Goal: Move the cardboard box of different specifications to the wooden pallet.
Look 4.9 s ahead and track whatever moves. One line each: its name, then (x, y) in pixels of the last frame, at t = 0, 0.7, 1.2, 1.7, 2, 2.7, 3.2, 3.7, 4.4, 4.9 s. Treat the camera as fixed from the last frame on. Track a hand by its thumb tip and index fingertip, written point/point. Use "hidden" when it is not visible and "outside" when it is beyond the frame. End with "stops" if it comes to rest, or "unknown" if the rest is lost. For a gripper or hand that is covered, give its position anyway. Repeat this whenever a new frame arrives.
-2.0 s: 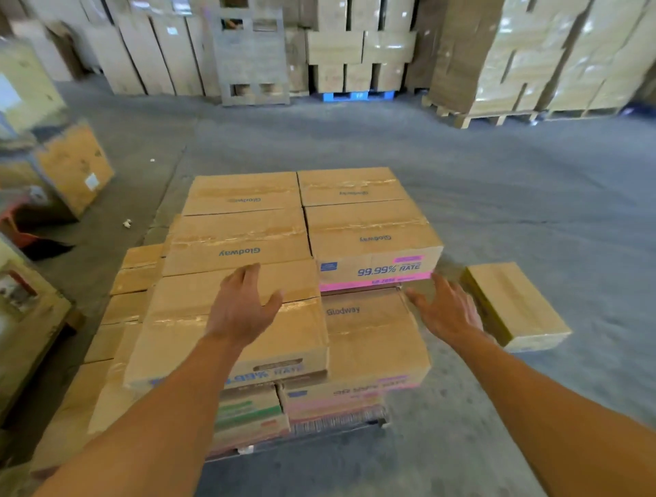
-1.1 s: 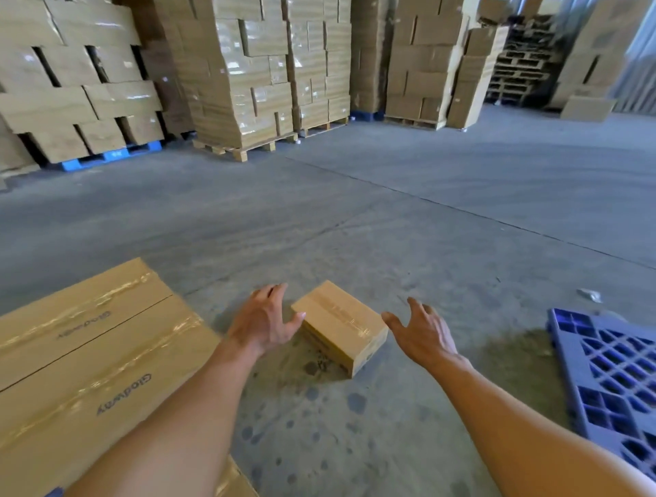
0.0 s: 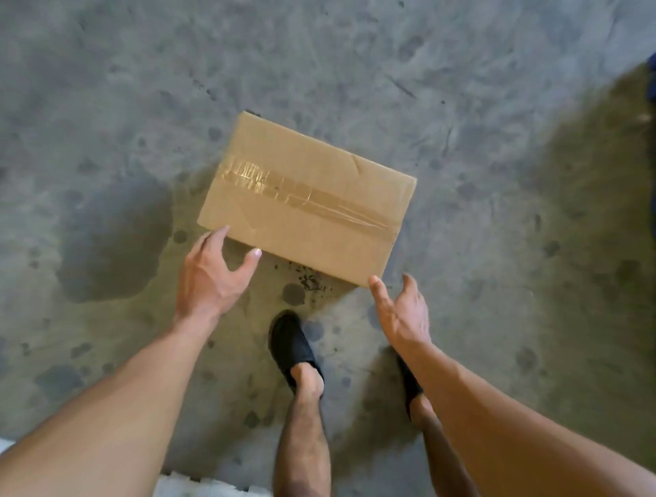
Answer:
KB-2055 Lemon Tea cardboard box: (309, 199) (310, 206) (313, 206) (347, 172) (516, 198) hidden hidden outside outside outside
left hand: (259, 250)/(226, 232) (244, 228)/(206, 204) (246, 243)/(219, 231) (270, 317)/(196, 305) outside unknown
right hand: (375, 275)/(405, 274) (348, 267)/(372, 268) (374, 257)/(397, 253) (537, 177)/(546, 154) unknown

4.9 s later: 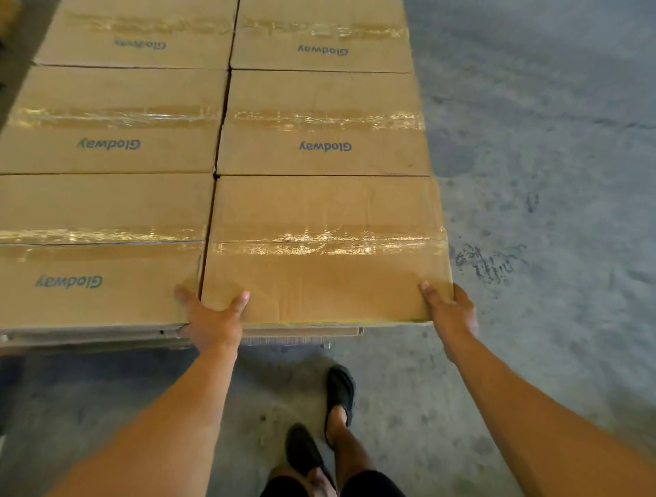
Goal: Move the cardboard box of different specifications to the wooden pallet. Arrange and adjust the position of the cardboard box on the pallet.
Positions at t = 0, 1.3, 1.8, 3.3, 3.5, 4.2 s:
KB-2055 Lemon Tea cardboard box: (326, 251) (337, 250) (337, 250) (337, 250) (337, 250) (372, 253)
left hand: (246, 291)/(176, 287) (575, 247)/(485, 167) outside (501, 226)/(483, 237) (491, 230)/(465, 240) (397, 269)/(382, 272)
right hand: (424, 279)/(448, 282) outside outside (465, 163)/(426, 152) (440, 199)/(404, 185) (464, 279)/(454, 269)

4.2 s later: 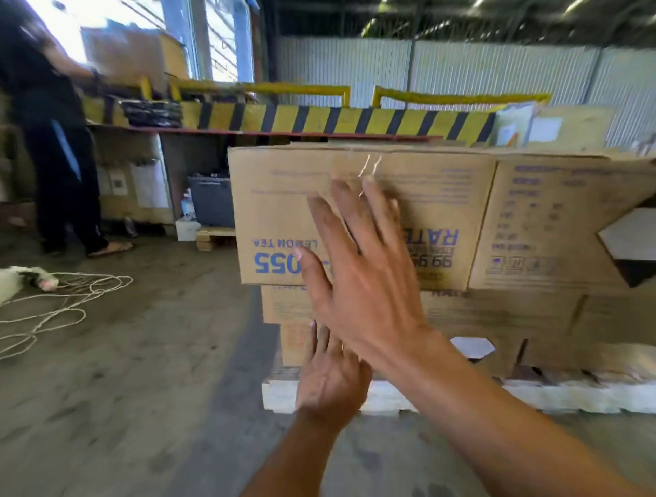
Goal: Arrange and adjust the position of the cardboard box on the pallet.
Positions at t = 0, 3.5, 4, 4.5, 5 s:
KB-2055 Lemon Tea cardboard box: (359, 217) (346, 187) (345, 183) (344, 183) (339, 184)
KB-2056 Magnolia cardboard box: (328, 305) (342, 262) (336, 259) (334, 260) (326, 258)
left hand: (366, 361)/(355, 332) (348, 297)/(340, 266) (348, 303)/(338, 268) (348, 296)/(337, 264) (371, 302)/(365, 267)
right hand: (307, 242)/(323, 199) (325, 244)/(342, 208) (326, 233)/(341, 200) (329, 235)/(341, 200) (321, 228)/(339, 190)

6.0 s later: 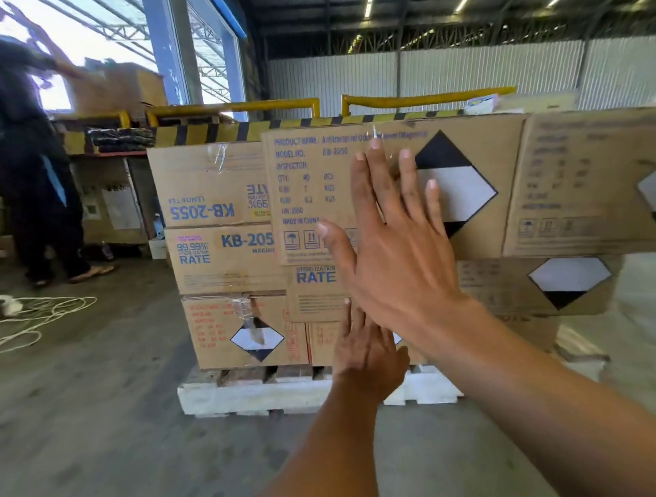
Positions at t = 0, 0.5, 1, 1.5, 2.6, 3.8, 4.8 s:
KB-2056 Magnolia cardboard box: (395, 190) (408, 188) (405, 165) (393, 167) (372, 167) (330, 172) (330, 172)
KB-2041 Cedar Cologne cardboard box: (589, 182) (589, 182) (589, 182) (589, 182) (589, 182) (614, 176) (520, 163)
KB-2041 Cedar Cologne cardboard box: (354, 292) (359, 293) (357, 273) (352, 261) (352, 249) stops
KB-2055 Lemon Tea cardboard box: (543, 285) (543, 285) (543, 285) (543, 285) (543, 285) (509, 284) (485, 251)
left hand: (400, 340)/(388, 305) (392, 341)/(366, 298) (386, 328)/(361, 282) (375, 303)/(358, 263) (378, 305)/(364, 268) (590, 348)/(542, 307) (525, 297)/(508, 254)
right hand: (322, 219)/(361, 151) (334, 243)/(364, 179) (332, 226)/(359, 172) (334, 212)/(351, 170) (336, 206)/(344, 172) (626, 214)/(647, 153) (514, 192)/(532, 153)

